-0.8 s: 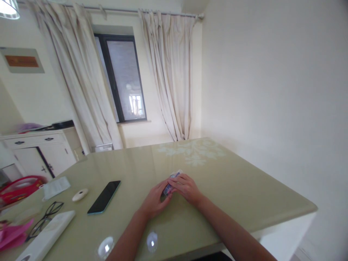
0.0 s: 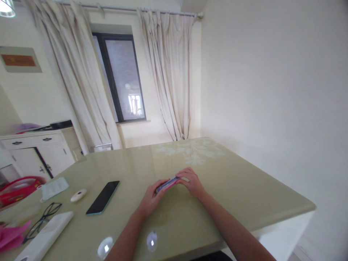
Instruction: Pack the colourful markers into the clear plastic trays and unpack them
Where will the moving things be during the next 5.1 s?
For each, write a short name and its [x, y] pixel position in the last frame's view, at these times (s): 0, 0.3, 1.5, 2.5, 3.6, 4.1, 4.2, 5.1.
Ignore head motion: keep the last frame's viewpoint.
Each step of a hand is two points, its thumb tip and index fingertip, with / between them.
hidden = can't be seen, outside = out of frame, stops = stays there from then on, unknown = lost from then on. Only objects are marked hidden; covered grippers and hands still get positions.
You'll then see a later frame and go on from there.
clear plastic marker case: [167, 185] [170, 187] [181, 184] [184, 191] [187, 191] stops
blue and magenta markers: hidden hidden [164, 189] [164, 189] [171, 189] [166, 182] [163, 178] [145, 189]
left hand: [167, 188]/[170, 181] [167, 187]/[169, 180] [176, 199]/[172, 184] [174, 211]/[170, 180] [174, 210]/[167, 181] [164, 185]/[168, 178] [159, 184]/[164, 176] [175, 200]/[174, 187]
right hand: [177, 179]/[176, 178] [180, 175]/[177, 174] [198, 164]/[196, 165] [169, 174]/[170, 180] [174, 167]/[174, 176] [166, 171]/[167, 178] [174, 166]/[171, 173] [173, 171]/[173, 177]

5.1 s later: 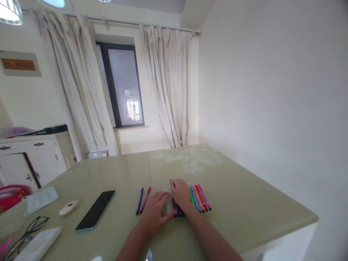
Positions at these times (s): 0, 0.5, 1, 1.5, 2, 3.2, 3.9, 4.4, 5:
brown and navy markers: [177, 210] [175, 207] [177, 202] [175, 190] [171, 189] [148, 199] stops
black and dark green markers: [183, 213] [183, 213] [183, 213] [183, 213] [183, 213] [183, 213] [184, 201] [170, 191] [163, 194]
left hand: [175, 212]/[173, 197] [173, 214]/[173, 199] [172, 213]/[172, 200] [173, 214]/[173, 199] [167, 200]/[168, 190] [173, 225]/[174, 205] [172, 214]/[174, 205] [165, 198]/[167, 188] [161, 199]/[162, 191]
right hand: [172, 180]/[172, 186] [172, 178]/[172, 184] [170, 178]/[174, 184] [178, 172]/[179, 180] [167, 180]/[171, 185] [178, 184]/[178, 189] [177, 177]/[183, 186] [170, 181]/[168, 188] [185, 181]/[185, 189]

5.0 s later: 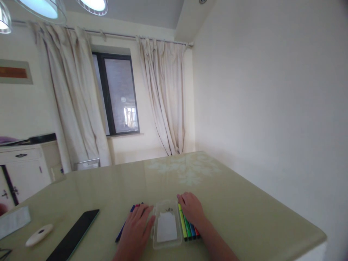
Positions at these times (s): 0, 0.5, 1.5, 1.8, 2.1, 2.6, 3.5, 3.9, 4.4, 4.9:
clear plastic marker case: [177, 223] [178, 225] [184, 217] [184, 217] [184, 215] [185, 217] stops
black and dark green markers: [147, 215] [134, 220] stops
yellow and green markers: [184, 221] [184, 228] [149, 219] [147, 222] [136, 239] stops
light blue marker: [192, 230] [192, 230] [192, 230] [192, 230] [192, 230] [197, 206] [178, 207] [166, 206] [145, 208] [143, 212]
orange marker: [197, 232] [197, 232] hidden hidden hidden [203, 225] [181, 208] [167, 209] [148, 212] [147, 210]
left hand: [152, 218]/[154, 208] [170, 251]/[172, 224] [145, 219]/[147, 210] [152, 219]/[156, 211] [172, 240]/[175, 227] [172, 239]/[174, 226] [158, 219]/[161, 203] [155, 216]/[158, 204] [148, 217]/[149, 212] [170, 241]/[169, 225]
right hand: [179, 195]/[180, 204] [175, 196]/[178, 203] [190, 188]/[189, 197] [188, 192]/[188, 199] [186, 194]/[188, 200] [187, 187]/[193, 197] [186, 186]/[188, 196] [179, 192]/[177, 197] [194, 194]/[195, 200] [191, 190]/[194, 195]

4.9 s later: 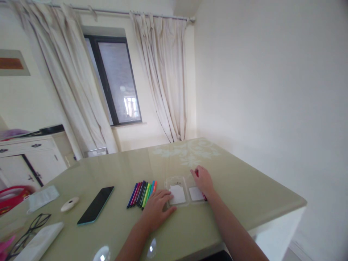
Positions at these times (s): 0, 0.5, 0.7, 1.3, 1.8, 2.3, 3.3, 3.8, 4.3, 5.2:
clear plastic marker case: [186, 191] [185, 190] [186, 190] [189, 191] [191, 192] [191, 191] [188, 186] [188, 186] [189, 187] [186, 184]
brown and navy markers: [139, 194] [139, 194] [139, 194] [139, 194] [139, 194] [139, 194] [139, 194] [139, 194] [139, 194] [139, 187]
black and dark green markers: [144, 194] [144, 194] [144, 194] [144, 194] [144, 194] [144, 194] [144, 194] [144, 194] [144, 194] [143, 183]
yellow and green markers: [148, 194] [148, 194] [148, 194] [148, 194] [148, 194] [148, 194] [148, 194] [148, 194] [148, 194] [142, 161]
light blue marker: [152, 189] [152, 189] [152, 189] [152, 189] [152, 189] [152, 189] [152, 189] [152, 189] [152, 189] [150, 181]
orange marker: [155, 187] [155, 187] [155, 187] [155, 187] [155, 187] [155, 187] [155, 187] [155, 187] [155, 187] [152, 180]
red marker: hidden [204, 181] [190, 186] [167, 181] [163, 192] [158, 186] [152, 176] [152, 176] [152, 176] [153, 184]
pink marker: hidden [207, 185] [193, 189] [173, 186] [158, 184] [153, 184] [153, 184] [153, 184] [153, 184] [151, 188]
left hand: [175, 207]/[174, 197] [173, 206]/[174, 196] [174, 207]/[175, 192] [161, 190]/[163, 182] [161, 195]/[164, 190] [154, 193]/[155, 187] [161, 193]/[164, 187] [163, 195]/[170, 193] unknown
right hand: [192, 170]/[195, 174] [212, 159]/[211, 171] [196, 163]/[199, 175] [176, 179]/[176, 178] [183, 179]/[183, 182] [185, 179]/[185, 184] [185, 182]/[182, 182] [193, 188]/[191, 187] [194, 198]/[194, 195] [186, 204]/[187, 187]

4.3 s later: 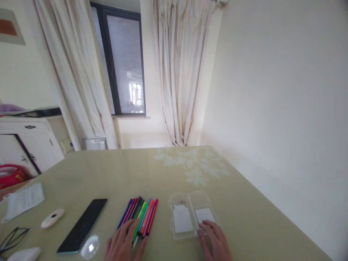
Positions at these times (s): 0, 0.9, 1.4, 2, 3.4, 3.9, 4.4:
clear plastic marker case: [193, 215] [190, 211] [183, 206] [181, 204] [183, 201] [185, 201] [204, 196]
blue and magenta markers: [127, 214] [125, 216] [124, 213] [126, 206] hidden [132, 198] [132, 198]
brown and navy markers: [133, 211] [135, 204] [135, 201] [134, 198] hidden [139, 194] [139, 194]
black and dark green markers: [138, 209] [141, 200] [139, 199] [139, 195] [144, 191] stops
yellow and green markers: [141, 216] [144, 204] [144, 203] [143, 202] [147, 192] [149, 189] [149, 189]
light blue marker: [144, 217] [149, 202] [147, 205] [144, 209] [150, 191] [152, 188] [152, 188]
orange marker: [147, 217] [152, 202] [147, 216] [147, 212] [155, 189] stops
red marker: [152, 217] [153, 216] [154, 215] [152, 211] [156, 194] [157, 194] [161, 196]
pink marker: [150, 217] [150, 218] [151, 215] [150, 210] [157, 188] stops
right hand: [199, 234]/[198, 226] [188, 240]/[191, 216] [175, 206]/[179, 203] [177, 201]/[178, 203] [182, 195]/[184, 198] [184, 196]/[184, 196] [197, 189]/[195, 186]

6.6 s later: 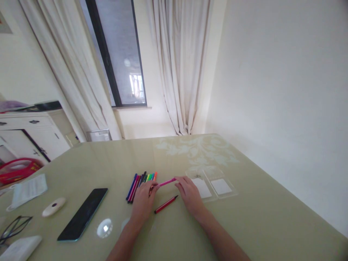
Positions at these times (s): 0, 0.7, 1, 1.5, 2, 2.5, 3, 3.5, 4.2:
orange marker: [156, 176] [156, 176] [156, 176] [156, 176] [156, 184] [164, 187] [166, 187] [156, 182] [160, 200]
pink marker: [165, 183] [169, 190] [160, 188] [165, 195] [161, 199] stops
pink marker cap: [173, 180] [177, 187] [186, 179] [181, 183] [180, 180] stops
orange marker cap: hidden hidden hidden hidden [159, 176] [173, 185] [173, 187] [189, 177] [180, 178]
left hand: [158, 184]/[158, 185] [165, 189]/[167, 186] [158, 186]/[161, 184] [165, 193]/[164, 194] [153, 188]/[152, 191] [162, 187]/[163, 187] [162, 187]/[165, 187] [154, 184]/[155, 182] [151, 187]/[151, 187]
right hand: [178, 182]/[173, 177] [173, 188]/[171, 186] [184, 180]/[181, 180] [180, 184]/[179, 186] [182, 182]/[181, 184] [174, 184]/[171, 184] [174, 186]/[170, 186] [188, 176]/[187, 176] [182, 183]/[181, 184]

